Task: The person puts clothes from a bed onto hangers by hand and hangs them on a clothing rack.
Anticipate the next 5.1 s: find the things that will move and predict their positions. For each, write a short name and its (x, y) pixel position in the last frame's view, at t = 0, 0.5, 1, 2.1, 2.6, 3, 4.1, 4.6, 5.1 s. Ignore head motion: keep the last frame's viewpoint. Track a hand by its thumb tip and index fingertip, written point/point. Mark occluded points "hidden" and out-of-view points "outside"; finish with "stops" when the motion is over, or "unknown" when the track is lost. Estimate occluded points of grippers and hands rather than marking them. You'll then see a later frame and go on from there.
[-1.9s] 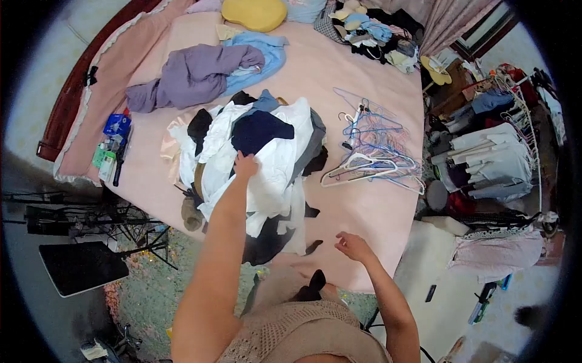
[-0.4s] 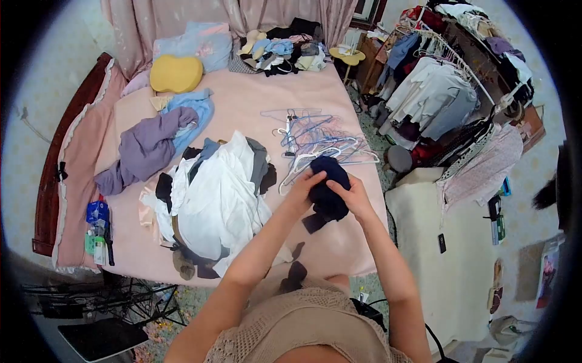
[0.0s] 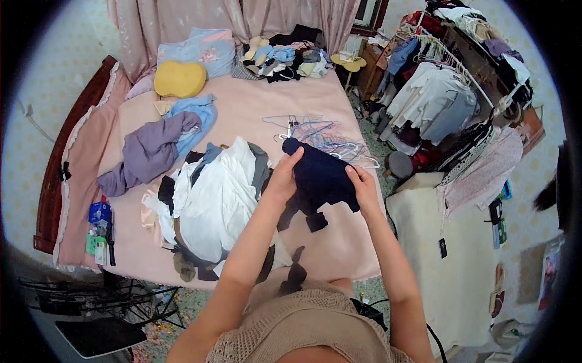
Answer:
navy long-sleeved top: (322, 180) (326, 169) (320, 170) (332, 167) (337, 153) (323, 189) (302, 219) (306, 218) (316, 215)
white open-ended hanger: (313, 166) (313, 166) (313, 166) (313, 166) (313, 166) (313, 166) (306, 173) (311, 163) (355, 187)
left hand: (298, 148)/(307, 150) (283, 114)/(286, 120) (336, 138)/(332, 139) (328, 133)/(328, 132) (287, 128)/(284, 122) (292, 183)/(296, 175) (295, 215)/(293, 216) (295, 213)/(292, 214) (292, 191)/(289, 195)
right hand: (348, 168)/(342, 173) (352, 157)/(353, 163) (336, 145)/(341, 138) (363, 140)/(366, 134) (405, 140)/(402, 130) (344, 203)/(345, 199) (313, 164)/(311, 160) (318, 159)/(322, 157) (361, 182)/(368, 182)

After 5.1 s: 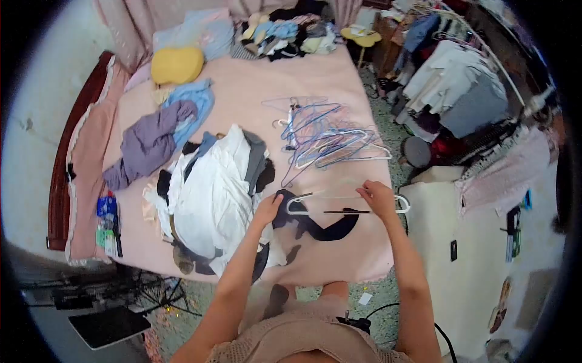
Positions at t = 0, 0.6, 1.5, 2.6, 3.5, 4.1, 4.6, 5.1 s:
navy long-sleeved top: (307, 221) (309, 223) (306, 219) (271, 225) (318, 202) (297, 186) (308, 201) (321, 198)
white open-ended hanger: (347, 200) (354, 200) (361, 183) (359, 209) (323, 166) (319, 146) (323, 151) (336, 147)
left hand: (280, 194)/(279, 196) (308, 194)/(305, 183) (291, 164)/(292, 169) (303, 189)/(308, 193) (279, 162)/(276, 157) (277, 145)/(265, 140) (275, 151)/(269, 144) (254, 141)/(257, 128)
right hand: (359, 189)/(368, 189) (372, 199)/(379, 198) (353, 215)/(356, 201) (302, 205)/(297, 195) (385, 190)/(395, 189) (385, 195)/(382, 192) (382, 184)/(390, 176) (402, 185)/(406, 176)

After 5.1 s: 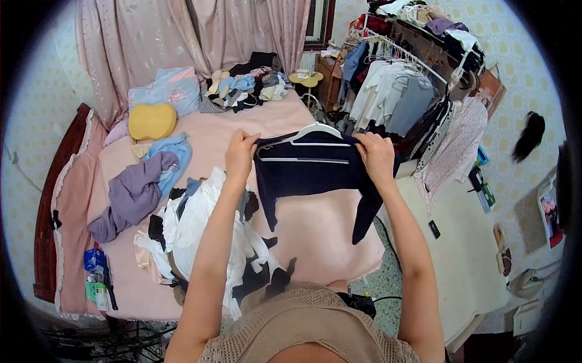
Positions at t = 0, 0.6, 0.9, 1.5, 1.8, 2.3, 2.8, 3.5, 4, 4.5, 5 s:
navy long-sleeved top: (311, 171) (309, 147) (305, 154) (312, 162) (306, 161) (308, 170) (308, 156) (340, 239) (336, 242) (327, 232) (324, 235)
white open-ended hanger: (311, 143) (336, 134) (333, 135) (319, 140) (301, 131) (310, 140) (307, 135) (356, 207) (347, 212) (342, 198) (340, 200)
left hand: (258, 145)/(259, 136) (250, 137)/(250, 132) (233, 133)/(238, 134) (285, 139)/(282, 130) (264, 132)/(262, 124) (264, 140)/(265, 132) (264, 137)/(264, 130) (299, 215)/(301, 212) (311, 212)/(311, 211) (310, 201)/(300, 198) (295, 254)/(286, 246)
right hand: (358, 146)/(358, 139) (366, 143)/(368, 136) (372, 143)/(373, 140) (364, 145)/(366, 140) (380, 143)/(381, 147) (380, 136)/(377, 146) (370, 143)/(383, 128) (393, 203)/(396, 204) (369, 212)/(371, 212) (359, 197)/(363, 193) (373, 243)/(383, 241)

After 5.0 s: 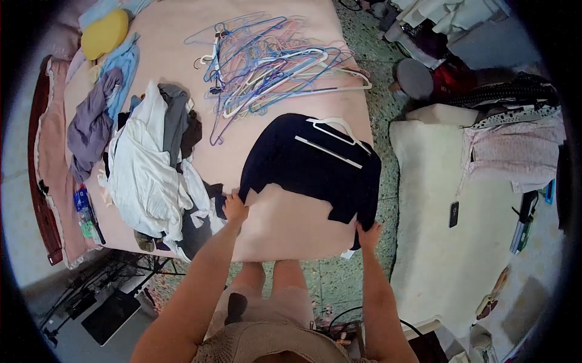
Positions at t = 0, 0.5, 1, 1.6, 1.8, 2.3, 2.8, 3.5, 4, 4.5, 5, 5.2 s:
navy long-sleeved top: (311, 163) (319, 162) (320, 161) (326, 171) stops
white long-sleeved top: (156, 172) (156, 172) (156, 172) (169, 179) (155, 190) (131, 242) (107, 264) (108, 271) (103, 247) (170, 239) (208, 188) (203, 181)
left hand: (246, 206)/(236, 193) (303, 205)/(296, 206) (189, 190)/(185, 179) (158, 155)/(149, 149) (129, 169)/(134, 163) (120, 235)/(127, 226) (57, 234)/(64, 234) (39, 218)/(39, 207) (38, 204)/(40, 191) (141, 224)/(141, 226) (178, 164)/(186, 172) (188, 169)/(193, 180)
right hand: (362, 219)/(378, 218) (328, 209)/(333, 206) (299, 229)/(306, 224) (203, 228)/(208, 224) (186, 218)/(191, 214) (130, 226)/(109, 214) (102, 267)/(110, 259) (132, 330)/(132, 332) (121, 280)/(116, 270) (200, 246)/(213, 239) (245, 136)/(249, 137) (245, 108)/(251, 105)

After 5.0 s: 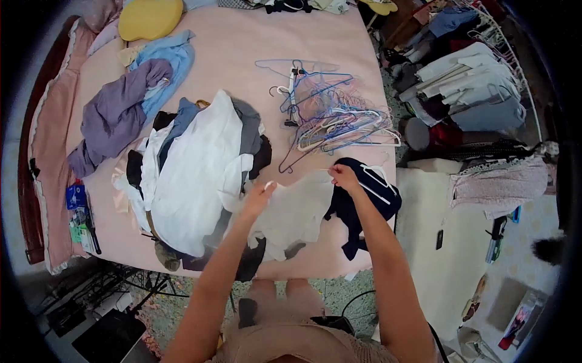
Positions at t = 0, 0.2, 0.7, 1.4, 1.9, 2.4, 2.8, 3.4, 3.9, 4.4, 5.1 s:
white long-sleeved top: (291, 211) (291, 202) (289, 197) (284, 218) (278, 267) (280, 320) (286, 317) (302, 297) (314, 296) (297, 325) (319, 336)
purple wire hanger: (307, 147) (307, 147) (304, 149) (338, 184) (351, 235) (357, 285) (399, 309) (335, 272) (342, 272) (346, 270) (383, 272)
left hand: (276, 185)/(277, 193) (279, 191)/(279, 201) (268, 187)/(271, 194) (257, 186)/(262, 187) (267, 226)/(274, 219) (303, 269)/(309, 257) (337, 301)/(341, 284) (263, 261)/(257, 244) (274, 263)/(270, 244) (284, 247)/(278, 233) (244, 216)/(268, 209)
right hand: (329, 171)/(329, 172) (322, 146)/(325, 145) (316, 122)/(315, 120) (360, 169)/(355, 164) (372, 215)/(363, 208) (359, 287)/(369, 292) (281, 297)/(298, 281) (399, 258)/(398, 251) (410, 253)/(408, 247) (388, 293)/(403, 279) (422, 293)/(425, 285)

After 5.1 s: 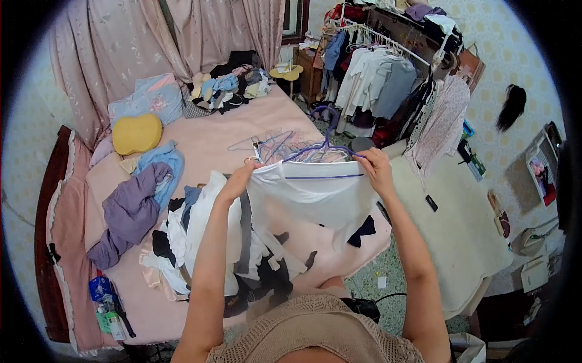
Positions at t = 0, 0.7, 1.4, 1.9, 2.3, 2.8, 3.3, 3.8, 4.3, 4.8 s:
white long-sleeved top: (314, 198) (319, 192) (353, 222) (361, 222) (349, 213) (343, 212) (345, 217) stops
purple wire hanger: (325, 159) (327, 158) (364, 209) (375, 188) (351, 188) (347, 185) (341, 189) stops
white garment: (204, 218) (204, 218) (204, 218) (204, 218) (204, 218) (204, 218) (216, 217) (218, 224) (276, 238) (282, 202)
left hand: (252, 162)/(262, 168) (273, 169)/(272, 166) (312, 230)/(304, 230) (332, 204)/(329, 211) (314, 200)/(312, 204) (312, 190)/(309, 191) (227, 229)/(217, 223) (251, 234)/(250, 235) (258, 232)/(259, 231) (267, 191)/(271, 183)
right hand: (359, 159)/(358, 156) (361, 156)/(362, 154) (395, 208)/(399, 209) (399, 185)/(400, 186) (369, 184)/(373, 185) (361, 184)/(364, 183) (342, 203)/(343, 203) (299, 215)/(299, 218) (290, 220)/(288, 218) (316, 223)/(311, 214)

